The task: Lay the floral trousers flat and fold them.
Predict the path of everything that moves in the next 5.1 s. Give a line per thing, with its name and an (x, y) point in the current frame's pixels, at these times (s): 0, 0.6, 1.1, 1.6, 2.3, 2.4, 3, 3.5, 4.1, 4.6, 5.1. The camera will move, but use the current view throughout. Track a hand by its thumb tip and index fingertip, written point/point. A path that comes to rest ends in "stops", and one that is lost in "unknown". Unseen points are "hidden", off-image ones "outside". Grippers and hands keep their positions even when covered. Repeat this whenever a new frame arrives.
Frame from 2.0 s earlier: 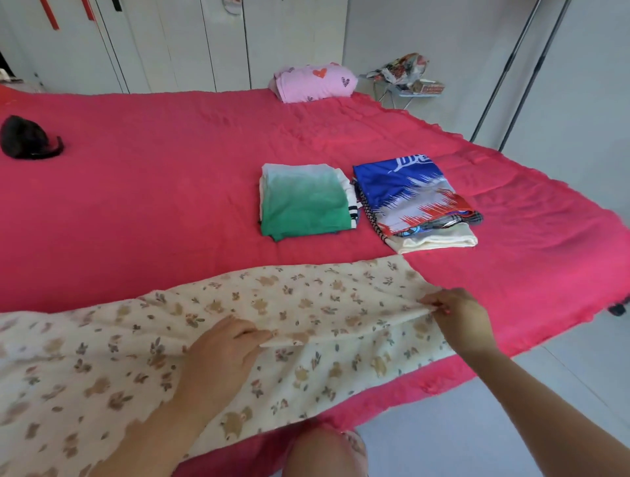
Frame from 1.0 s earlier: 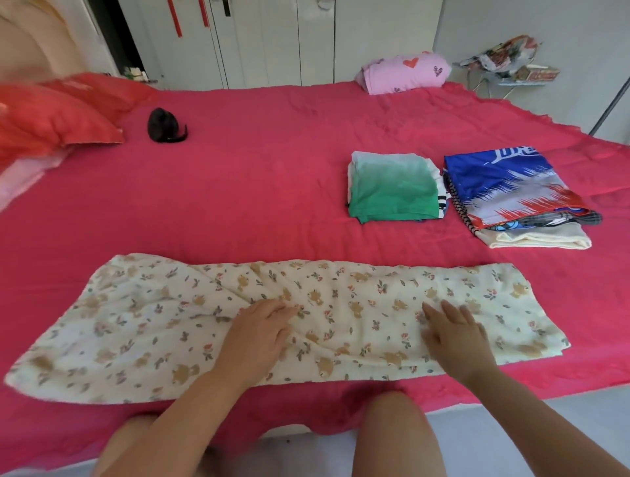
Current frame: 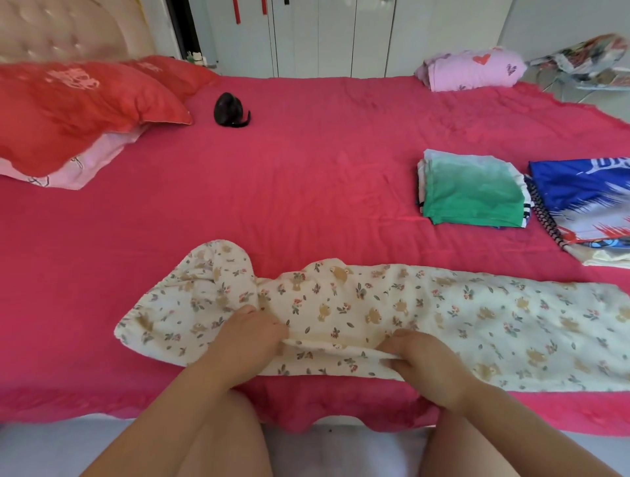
cream floral trousers: (379, 320) (364, 326) (330, 309) (322, 315) (346, 328) (347, 327) (325, 299) (351, 303) (351, 303) (413, 326) (445, 323)
left hand: (279, 360)/(278, 353) (236, 254)/(273, 241) (177, 280)/(190, 274) (145, 296)/(153, 280) (171, 263)/(149, 260) (182, 258)/(170, 250) (156, 240)/(144, 231) (165, 282)/(144, 282) (161, 257)/(145, 237) (363, 291)/(368, 266) (297, 285)/(274, 265)
right hand: (379, 355)/(373, 353) (348, 259)/(338, 262) (225, 298)/(239, 294) (208, 357)/(200, 355) (323, 254)/(338, 276) (318, 252)/(335, 275) (325, 223)/(326, 210) (284, 320)/(279, 293) (267, 297)/(269, 277) (364, 275)/(351, 277) (392, 293)/(394, 268)

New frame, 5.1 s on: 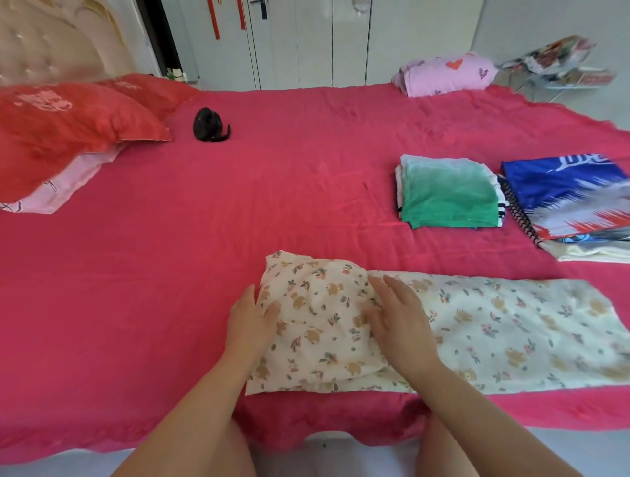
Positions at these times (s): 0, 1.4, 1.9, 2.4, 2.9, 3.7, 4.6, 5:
cream floral trousers: (423, 329) (362, 320) (336, 321) (361, 313) (355, 318) (296, 320) (296, 320) (238, 319)
left hand: (274, 300)/(251, 280) (309, 304)/(307, 272) (437, 301)/(431, 268) (508, 308)/(547, 300) (463, 271)/(476, 273) (351, 325)/(351, 291) (334, 261)/(345, 268) (182, 277)/(196, 276)
right hand: (368, 303)/(371, 277) (316, 326)/(314, 291) (496, 329)/(491, 300) (527, 336)/(551, 308) (496, 312)/(498, 313) (384, 335)/(372, 305) (366, 332)/(355, 307) (182, 352)/(159, 324)

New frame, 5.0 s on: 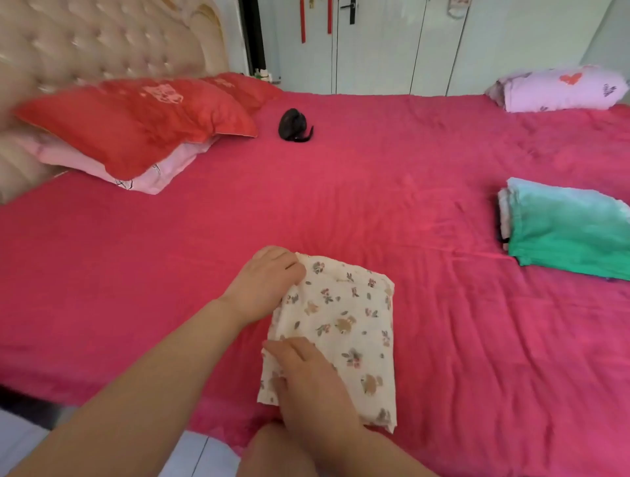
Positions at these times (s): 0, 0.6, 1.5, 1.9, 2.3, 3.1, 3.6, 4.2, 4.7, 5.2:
cream floral trousers: (333, 339) (318, 344) (324, 342) (343, 343) (519, 347) (580, 210) (573, 211) (567, 223) (562, 224) (590, 207)
left hand: (278, 282)/(290, 283) (314, 330)/(312, 294) (312, 324)/(293, 291) (332, 317)/(305, 278) (478, 306)/(439, 249) (564, 204)/(553, 179) (558, 211)/(541, 194) (551, 215)/(526, 217) (550, 222)/(528, 213) (568, 203)/(549, 190)
right hand: (281, 366)/(261, 330) (339, 326)/(335, 294) (339, 335)/(353, 298) (367, 327)/(375, 286) (529, 330)/(545, 278) (591, 206)/(599, 186) (581, 210)/(576, 202) (570, 222)/(563, 220) (567, 229)/(566, 217) (594, 211)/(582, 198)

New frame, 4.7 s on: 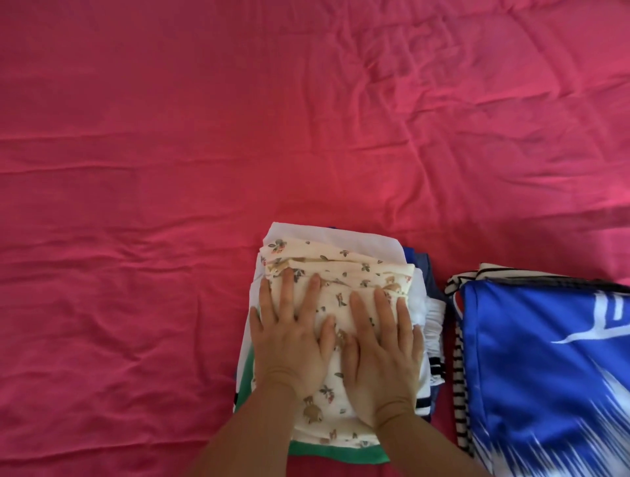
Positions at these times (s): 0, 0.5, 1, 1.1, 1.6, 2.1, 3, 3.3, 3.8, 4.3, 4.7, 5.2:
cream floral trousers: (335, 339) (349, 360) (349, 360) (349, 360) (349, 360) (349, 360) (349, 360) (349, 360) (349, 360) (349, 360) (349, 360) (339, 349)
folded clothes stack with green and white garment: (340, 354) (340, 354) (340, 354) (340, 354) (340, 354) (340, 354) (340, 354) (340, 354) (340, 354) (340, 354) (340, 354) (336, 336)
folded clothes stack with blue, white and red jersey: (551, 379) (551, 379) (576, 425) (561, 416) (566, 424) outside outside outside outside outside stops
left hand: (329, 316)/(311, 277) (339, 309)/(321, 264) (582, 410)/(512, 349) (562, 395)/(503, 340) (550, 390)/(503, 335) (614, 402)/(541, 326) outside outside outside (564, 319)/(524, 271) (347, 366)/(304, 322) (349, 338)/(265, 287)
right hand: (349, 331)/(360, 292) (371, 339)/(367, 288) outside (627, 409)/outside (601, 400)/outside outside outside outside outside outside/(613, 294) (391, 367)/(390, 311) (363, 353)/(392, 286)

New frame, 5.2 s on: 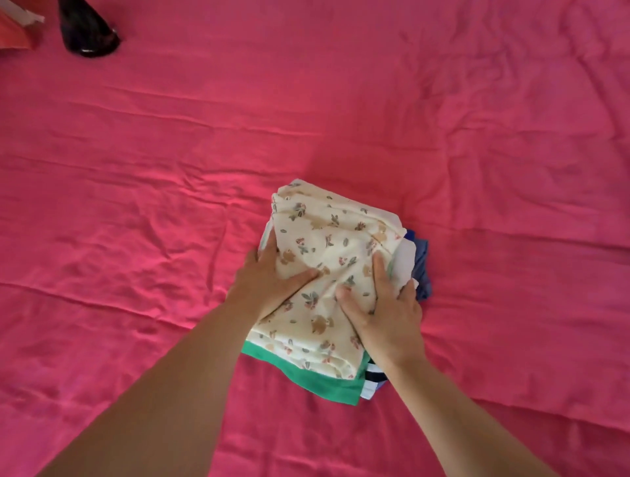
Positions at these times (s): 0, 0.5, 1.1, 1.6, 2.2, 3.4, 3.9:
cream floral trousers: (320, 280) (319, 278) (334, 283) outside outside outside outside
folded clothes stack with green and white garment: (330, 300) (324, 303) (325, 305) (572, 315) outside outside outside
left hand: (330, 269)/(279, 225) (313, 274)/(292, 232) (329, 277)/(299, 227) outside/(583, 189) outside outside outside
right hand: (338, 286)/(381, 247) (343, 289)/(376, 241) (370, 297)/(398, 237) outside outside outside outside

